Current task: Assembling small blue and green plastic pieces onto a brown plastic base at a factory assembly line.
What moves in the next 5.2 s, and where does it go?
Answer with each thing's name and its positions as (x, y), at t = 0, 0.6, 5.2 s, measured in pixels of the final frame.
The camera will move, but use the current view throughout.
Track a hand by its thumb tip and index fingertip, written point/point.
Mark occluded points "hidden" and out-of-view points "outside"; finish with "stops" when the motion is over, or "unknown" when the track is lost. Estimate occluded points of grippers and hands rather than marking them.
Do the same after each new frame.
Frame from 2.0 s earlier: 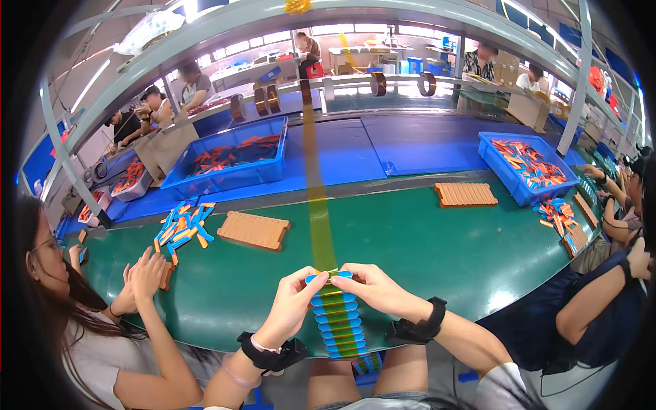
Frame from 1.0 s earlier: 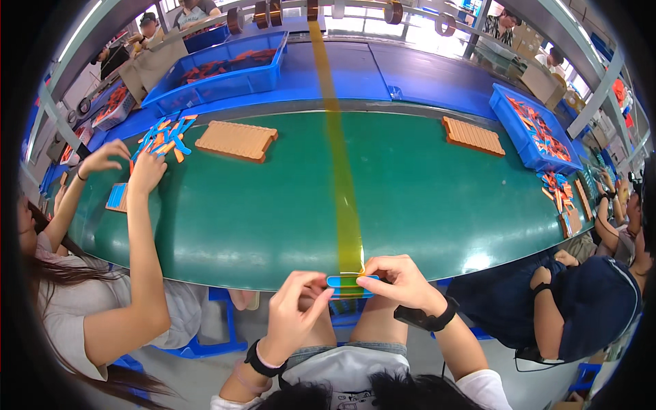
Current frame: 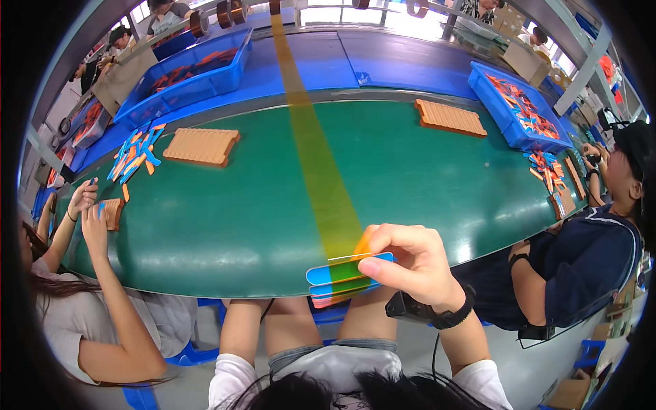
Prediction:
chain of taped blue plastic pieces: (346, 278) (353, 273) (321, 291)
long strip of translucent yellow tape: (318, 169) (325, 174) (290, 139)
left hand: (325, 290)/(332, 286) (305, 282)/(309, 279) (258, 262)/(264, 279)

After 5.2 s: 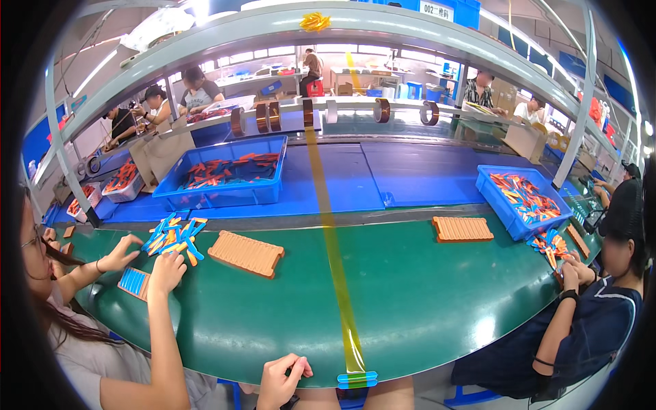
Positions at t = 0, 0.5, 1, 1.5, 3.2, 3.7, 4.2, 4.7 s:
left hand: (304, 359)/(307, 371) (302, 359)/(306, 370) (305, 357)/(308, 367) (322, 313)/(317, 314) (379, 228)/(379, 196) (392, 232)/(385, 201) (374, 215)/(337, 171) (318, 178)/(288, 149)

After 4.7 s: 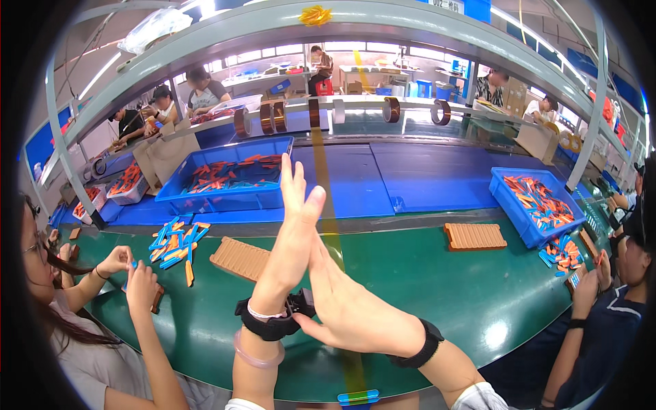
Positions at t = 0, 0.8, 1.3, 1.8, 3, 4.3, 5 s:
left hand: (320, 190)/(289, 156) (405, 266)/(391, 203) (376, 259)/(361, 179) (360, 253)/(322, 158) (421, 361)/(391, 267) (416, 367)/(393, 263) (374, 373)/(341, 273)
right hand: (299, 317)/(311, 231) (431, 210)/(392, 154) (416, 249)/(373, 167) (469, 218)/(364, 176) (541, 220)/(467, 169) (577, 230)/(519, 167) (586, 230)/(539, 163)

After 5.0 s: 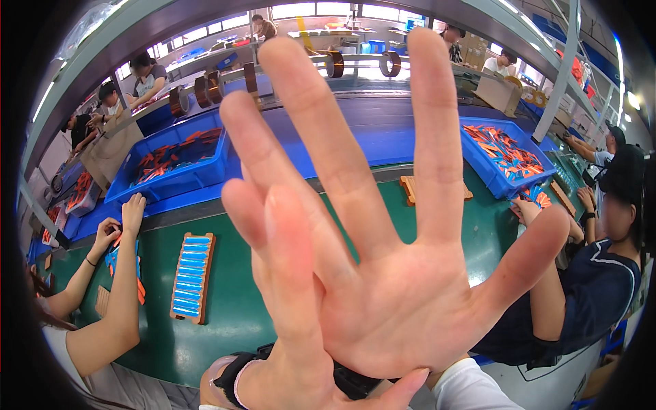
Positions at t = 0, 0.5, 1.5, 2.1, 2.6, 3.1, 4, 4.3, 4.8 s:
chain of taped blue plastic pieces: (332, 381) (332, 381) (323, 380) (341, 395) (340, 390) (336, 387) (340, 387) (340, 389) (337, 377)
brown tray filled with blue pieces: (192, 277) (192, 277) (216, 319) (262, 341) (312, 327) stops
long strip of translucent yellow tape: (241, 235) (241, 235) (293, 277) (303, 290) (291, 261) (285, 260) (285, 259) (280, 262) (275, 262)
left hand: (323, 369)/(249, 253) (227, 366)/(171, 333) (252, 350)/(188, 321) (290, 385)/(257, 361) (328, 382)/(302, 355) (301, 393)/(298, 402) (314, 387)/(301, 387) (317, 393)/(308, 401) (317, 392)/(310, 394)
right hand: (579, 179)/(510, 89) (568, 179)/(517, 87) (337, 376)/(350, 365) (360, 385)/(355, 380) (358, 377)/(361, 366) (353, 374)/(368, 366) (353, 375)/(371, 368) (353, 374)/(370, 367) (377, 349)/(389, 340)

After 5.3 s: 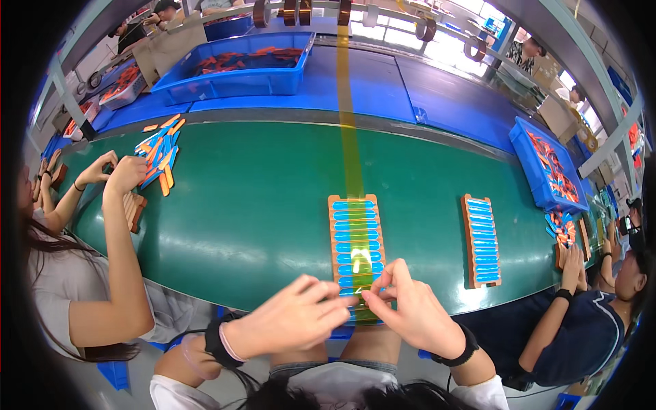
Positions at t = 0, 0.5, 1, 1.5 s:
left hand: (327, 324)/(337, 314) (315, 288)/(327, 282) (357, 150)/(361, 158) (354, 171)/(355, 172)
right hand: (366, 295)/(386, 284) (362, 298)/(383, 286) (354, 291)/(375, 276) (349, 175)/(364, 170)

